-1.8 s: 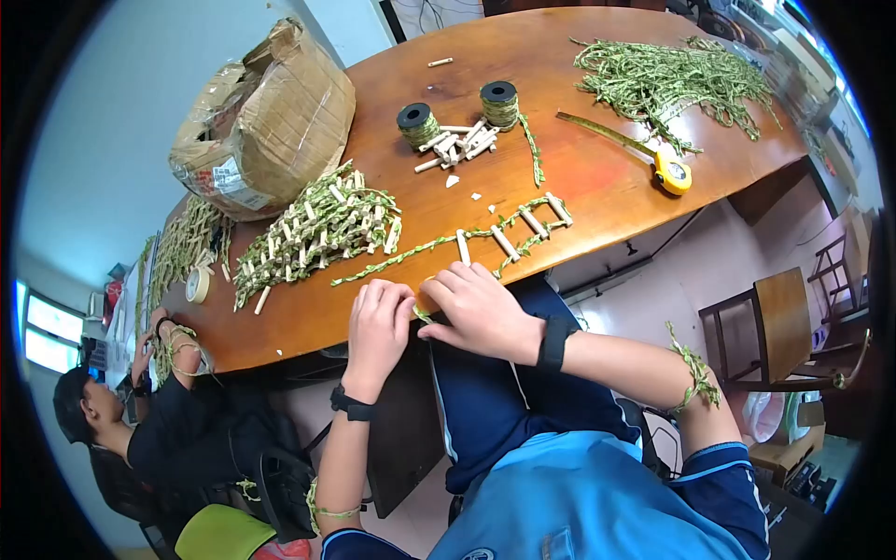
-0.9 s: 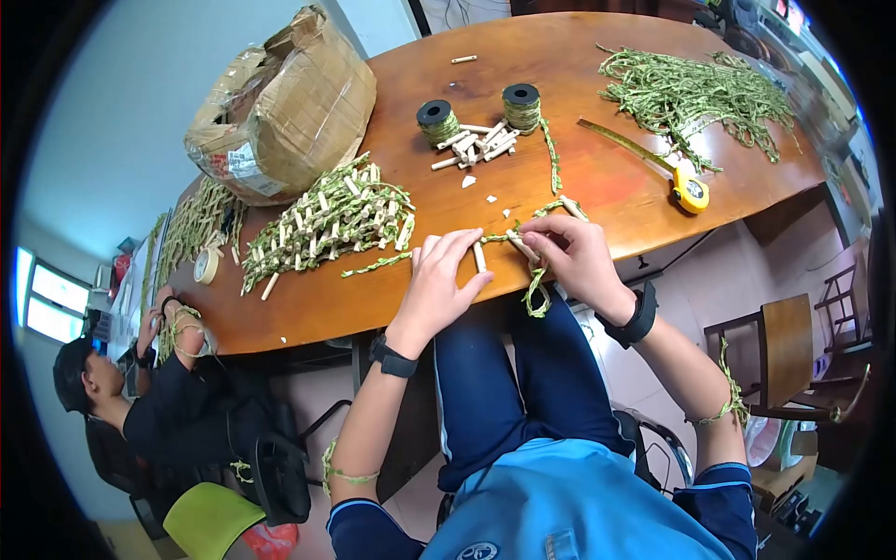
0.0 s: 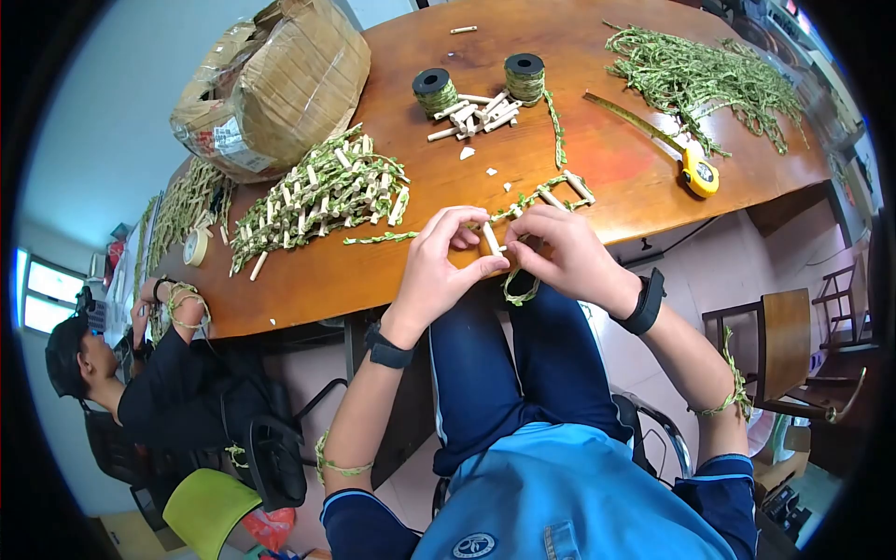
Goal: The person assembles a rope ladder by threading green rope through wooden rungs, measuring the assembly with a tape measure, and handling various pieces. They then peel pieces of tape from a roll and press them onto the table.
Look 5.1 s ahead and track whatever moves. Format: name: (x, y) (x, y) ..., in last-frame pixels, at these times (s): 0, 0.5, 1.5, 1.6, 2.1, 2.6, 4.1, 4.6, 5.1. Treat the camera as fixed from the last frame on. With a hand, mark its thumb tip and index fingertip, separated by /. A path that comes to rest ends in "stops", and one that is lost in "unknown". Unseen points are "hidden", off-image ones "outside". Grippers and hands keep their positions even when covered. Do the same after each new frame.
green rope ladder with wooden rungs: (500, 234) (499, 236) (486, 249) (486, 249) (479, 247) (467, 251) (460, 240) stops
left hand: (501, 263)/(485, 219) (495, 263)/(480, 239) (476, 264)/(471, 259) (475, 264)/(471, 259) (382, 269)/(375, 271) (328, 295)/(324, 297) (372, 276)/(337, 239) stops
right hand: (516, 249)/(515, 241) (509, 259)/(505, 247) (494, 269)/(488, 255) (489, 269)/(485, 253) (482, 269)/(479, 254) (485, 282)/(470, 265) (563, 231)/(553, 188) (628, 173)/(641, 148) (700, 183)/(699, 164)

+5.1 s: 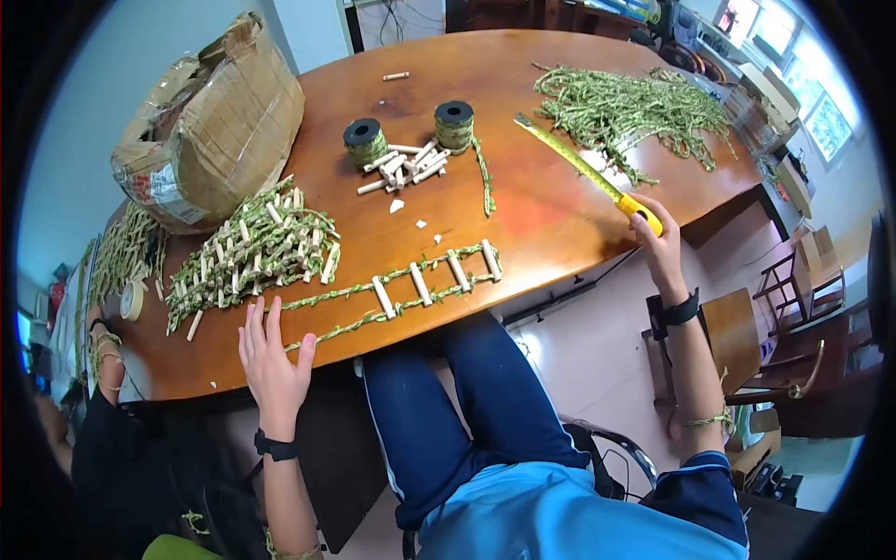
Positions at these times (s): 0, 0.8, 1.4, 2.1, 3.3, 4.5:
yellow tape measure: (641, 216) (619, 254) (619, 250) (616, 247) (614, 250) (589, 255)
left hand: (306, 335)/(274, 299) (305, 331)/(277, 296) (306, 333)/(278, 295) (438, 307)/(432, 252) (447, 320)/(436, 271) (385, 325)/(362, 283)
right hand: (630, 215)/(628, 196) (617, 260)/(605, 247) (619, 254)/(608, 245) (614, 247)/(604, 244) (613, 250)/(602, 246) (585, 255)/(578, 251)

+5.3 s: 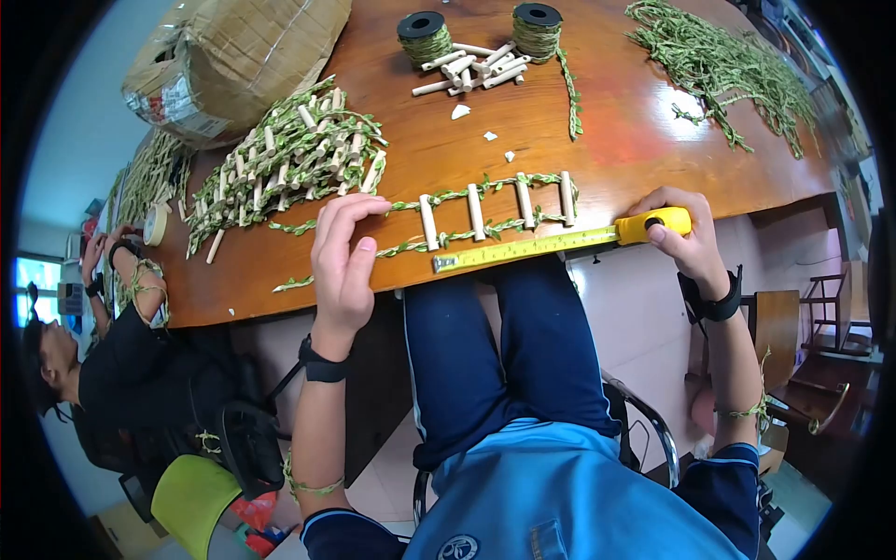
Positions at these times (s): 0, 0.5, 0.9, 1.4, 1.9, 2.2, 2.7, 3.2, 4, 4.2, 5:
yellow tape measure: (654, 225) (689, 203) (724, 176) (728, 164) (723, 156) (734, 167) stops
green rope ladder with wooden rungs: hidden hidden hidden hidden hidden hidden hidden hidden hidden (287, 150) (182, 146)
left hand: (368, 240)/(382, 209) (394, 242)/(389, 207) (435, 253)/(411, 186) (365, 259)/(323, 205) (309, 272)/(284, 232) (306, 267)/(270, 224) (307, 262)/(279, 222) (275, 249)/(254, 215) (274, 149)/(271, 131) (320, 123)/(288, 138) (139, 52)/(154, 61)
right hand: (646, 227)/(637, 214) (699, 195)/(674, 183) (714, 182)/(731, 161) (718, 163)/(733, 145) (720, 152)/(735, 134) (693, 153)/(687, 131) (670, 150)/(667, 139) (676, 151)/(681, 146) stops

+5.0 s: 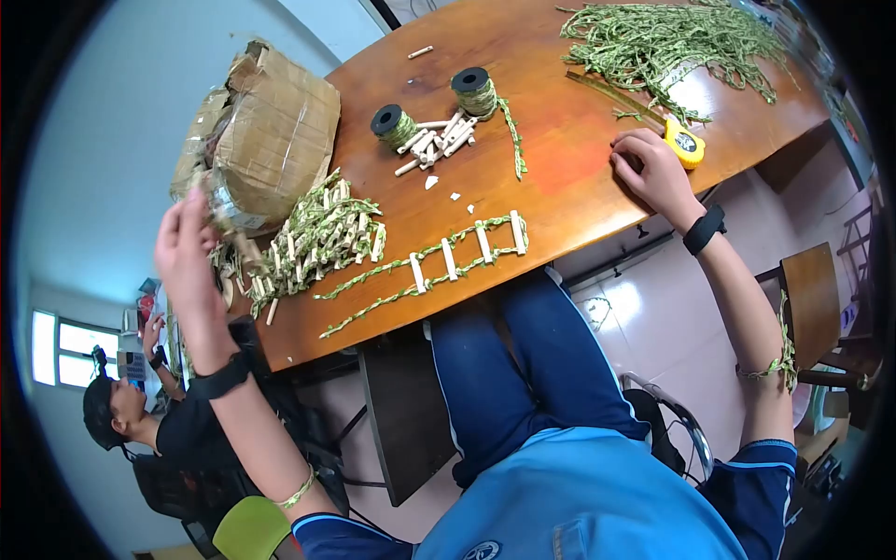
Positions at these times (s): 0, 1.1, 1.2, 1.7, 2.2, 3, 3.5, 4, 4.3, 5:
green rope ladder with wooden rungs: (238, 245) (441, 239) (438, 240) (437, 241) (393, 240) (411, 284) stops
green rope ladder with wooden rungs: hidden hidden hidden hidden hidden hidden hidden (335, 213) (318, 207) (258, 214)
left hand: (195, 192)/(205, 194) (366, 247)/(366, 224) (381, 250)/(384, 231) (384, 257)/(380, 253) (321, 264)/(316, 256) (280, 263)/(276, 270) (352, 203)/(337, 193) (352, 193)/(344, 201) (292, 192)/(283, 192) (210, 176)/(204, 182)
right hand: (617, 158)/(621, 152) (554, 235)/(580, 232) (522, 251)/(557, 247) (518, 225)/(542, 230) (493, 206)/(521, 212) (537, 193)/(572, 199) (584, 182)/(600, 184) stops

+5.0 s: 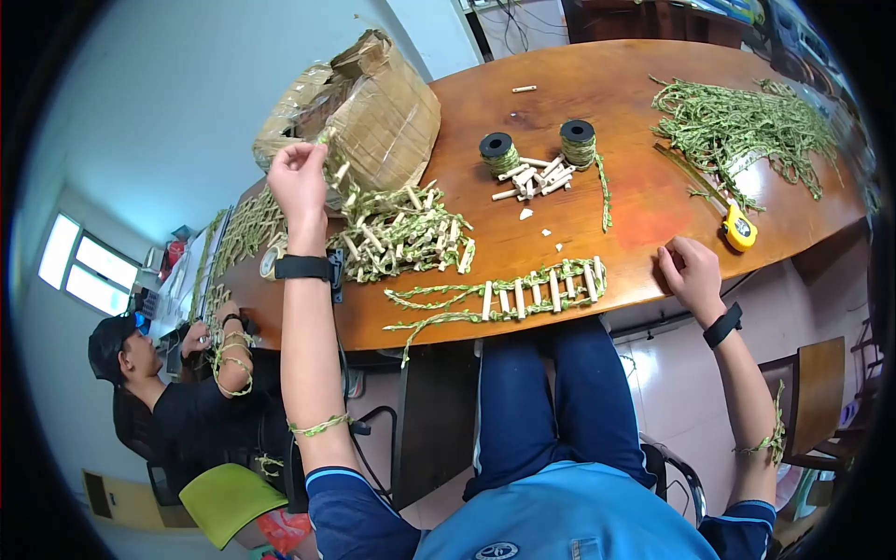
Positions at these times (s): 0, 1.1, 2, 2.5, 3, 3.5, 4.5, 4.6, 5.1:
green rope ladder with wooden rungs: (350, 196) (436, 226) (469, 279) stops
green rope ladder with wooden rungs: hidden hidden (390, 241) (345, 243) (371, 215) (486, 266) (476, 297) (466, 297) (466, 297)
left hand: (318, 144)/(311, 147) (443, 203)/(435, 189) (378, 240)/(366, 246) (308, 225)/(305, 228) (333, 209)/(350, 200) (426, 252)/(434, 249) (404, 249)/(393, 244) (413, 226)/(403, 222) (386, 190)/(382, 207)
right hand: (663, 248)/(672, 253) (663, 249)/(672, 256) (663, 249)/(672, 254) (664, 247)/(672, 253) (629, 245)/(636, 244) (553, 256)/(557, 253) (569, 257)/(599, 265) (576, 255)/(605, 262) (634, 239)/(641, 245)

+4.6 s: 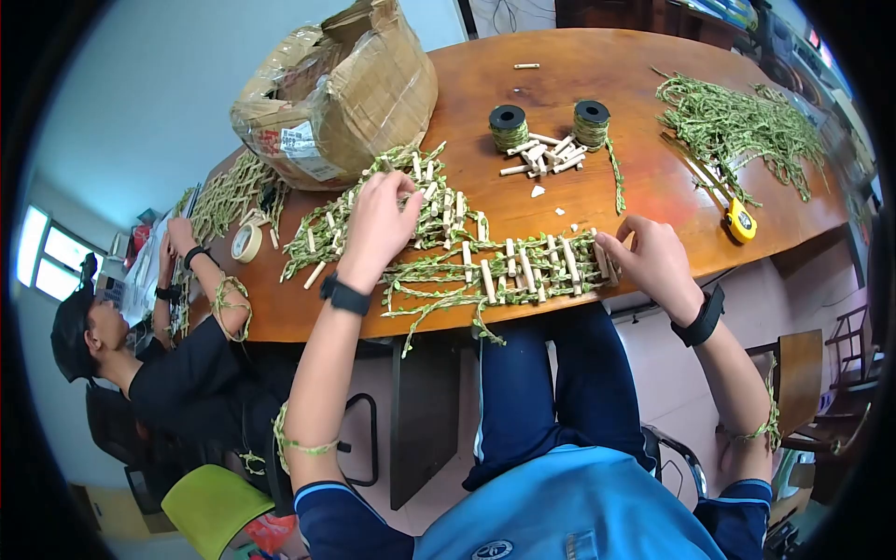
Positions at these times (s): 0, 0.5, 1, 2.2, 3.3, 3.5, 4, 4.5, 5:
green rope ladder with wooden rungs: hidden (383, 195) (300, 204) (484, 232) (501, 270) stops
green rope ladder with wooden rungs: hidden hidden hidden hidden hidden (331, 240) (332, 240) (328, 192) (267, 239)
left hand: (419, 198)/(406, 194) (386, 158)/(378, 177) (221, 153)/(240, 169) (507, 177)/(510, 175) (351, 199)/(343, 196) (315, 206)/(310, 206) (306, 239)/(295, 244) (252, 178)/(245, 180) (190, 145)/(178, 142)
right hand: (601, 236)/(626, 244) (651, 223)/(656, 230) (670, 222)/(673, 235) stops

